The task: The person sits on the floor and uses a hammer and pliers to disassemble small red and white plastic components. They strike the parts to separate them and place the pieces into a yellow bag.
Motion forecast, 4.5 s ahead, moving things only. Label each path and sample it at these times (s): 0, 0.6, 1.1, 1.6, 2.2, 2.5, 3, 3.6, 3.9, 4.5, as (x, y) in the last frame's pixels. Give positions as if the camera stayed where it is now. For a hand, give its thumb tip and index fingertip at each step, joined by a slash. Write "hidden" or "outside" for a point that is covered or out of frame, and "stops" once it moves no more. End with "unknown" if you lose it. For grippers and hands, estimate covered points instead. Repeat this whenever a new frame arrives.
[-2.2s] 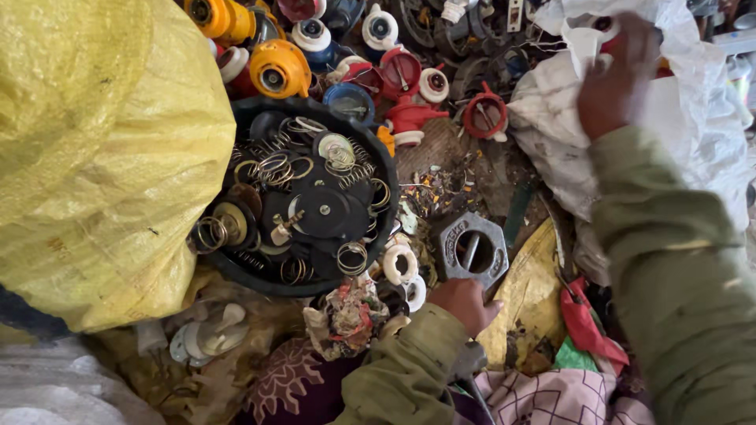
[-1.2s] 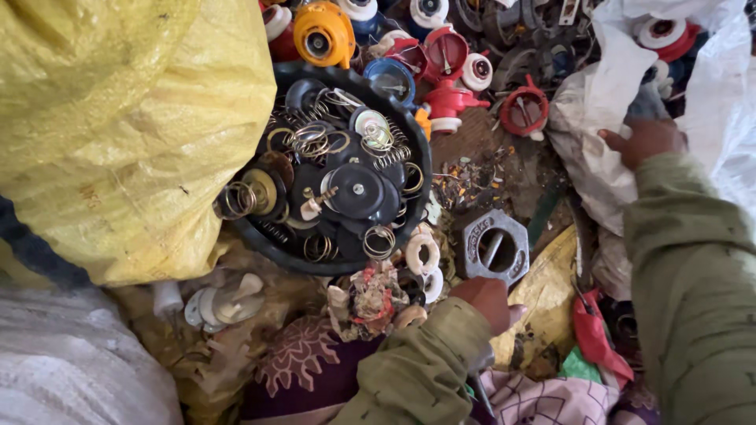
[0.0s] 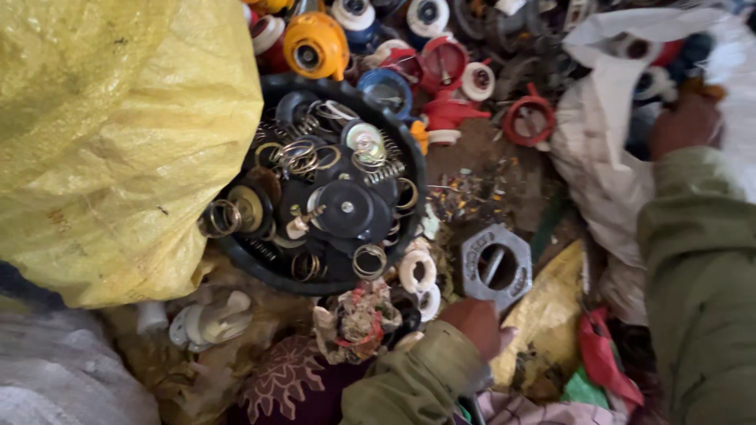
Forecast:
blue and white plastic component in a clear bag: hidden hidden (514, 241) (528, 329) (546, 399) (548, 399) (541, 400) (515, 403) (503, 413) (502, 411)
left hand: (515, 334)/(487, 330) (509, 331)/(481, 331) (429, 242)/(486, 241) (510, 296)/(530, 296) outside/(580, 364) outside/(578, 360) outside/(574, 363) (558, 406)/(528, 379) (562, 400)/(503, 392) (549, 385)/(498, 389)
right hand: (667, 114)/(677, 103) (664, 100)/(680, 96) (591, 242)/(566, 229) (580, 424)/(568, 388) outside/(531, 369) outside/(545, 371) outside/(523, 380) (527, 407)/(492, 407) (516, 408)/(486, 392) (519, 404)/(485, 402)

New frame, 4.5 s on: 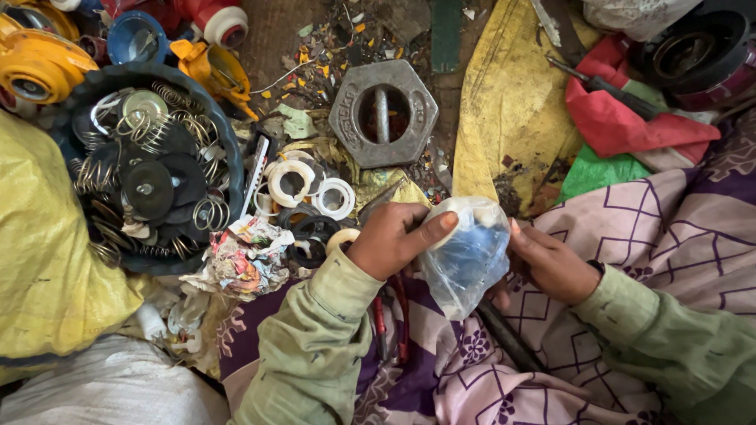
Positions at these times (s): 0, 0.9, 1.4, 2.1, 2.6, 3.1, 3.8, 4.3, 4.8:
blue and white plastic component in a clear bag: (465, 254) (464, 217) (460, 214) (451, 230) (456, 234) (454, 236) (450, 239) (454, 237) (459, 207)
left hand: (449, 221)/(421, 244) (444, 251)/(452, 188) (436, 245)/(447, 199) (442, 255)/(450, 204) (443, 261)/(455, 210) (442, 260)/(449, 207) (442, 262)/(453, 212) (441, 262)/(449, 212) (446, 244)/(444, 200)
right hand: (518, 228)/(488, 240) (503, 235)/(497, 197) (499, 238)/(493, 191) (486, 238)/(483, 222) (501, 222)/(502, 217) (492, 236)/(489, 223) (486, 237)/(484, 218) (510, 213)/(506, 206) (492, 227)/(503, 208)

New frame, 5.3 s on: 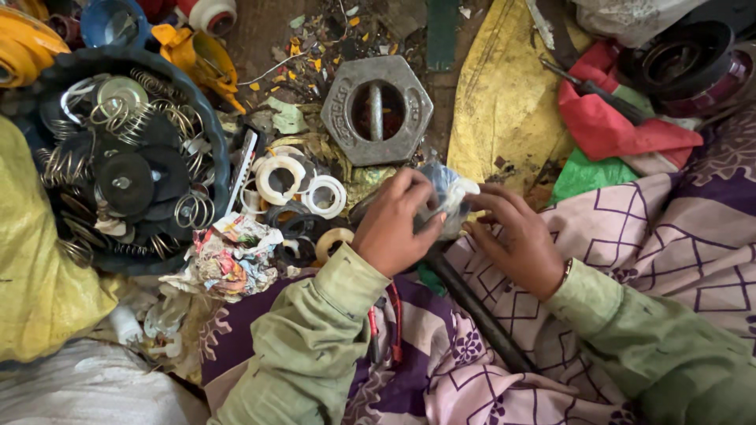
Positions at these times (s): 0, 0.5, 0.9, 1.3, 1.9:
left hand: (444, 218)/(432, 201) (421, 198)/(405, 194) (431, 216)/(434, 196) (397, 186)/(396, 178) (406, 201)/(432, 182)
right hand: (471, 228)/(473, 199) (473, 234)/(472, 223) (466, 245)/(462, 227) (477, 252)/(478, 244) (491, 244)/(493, 227)

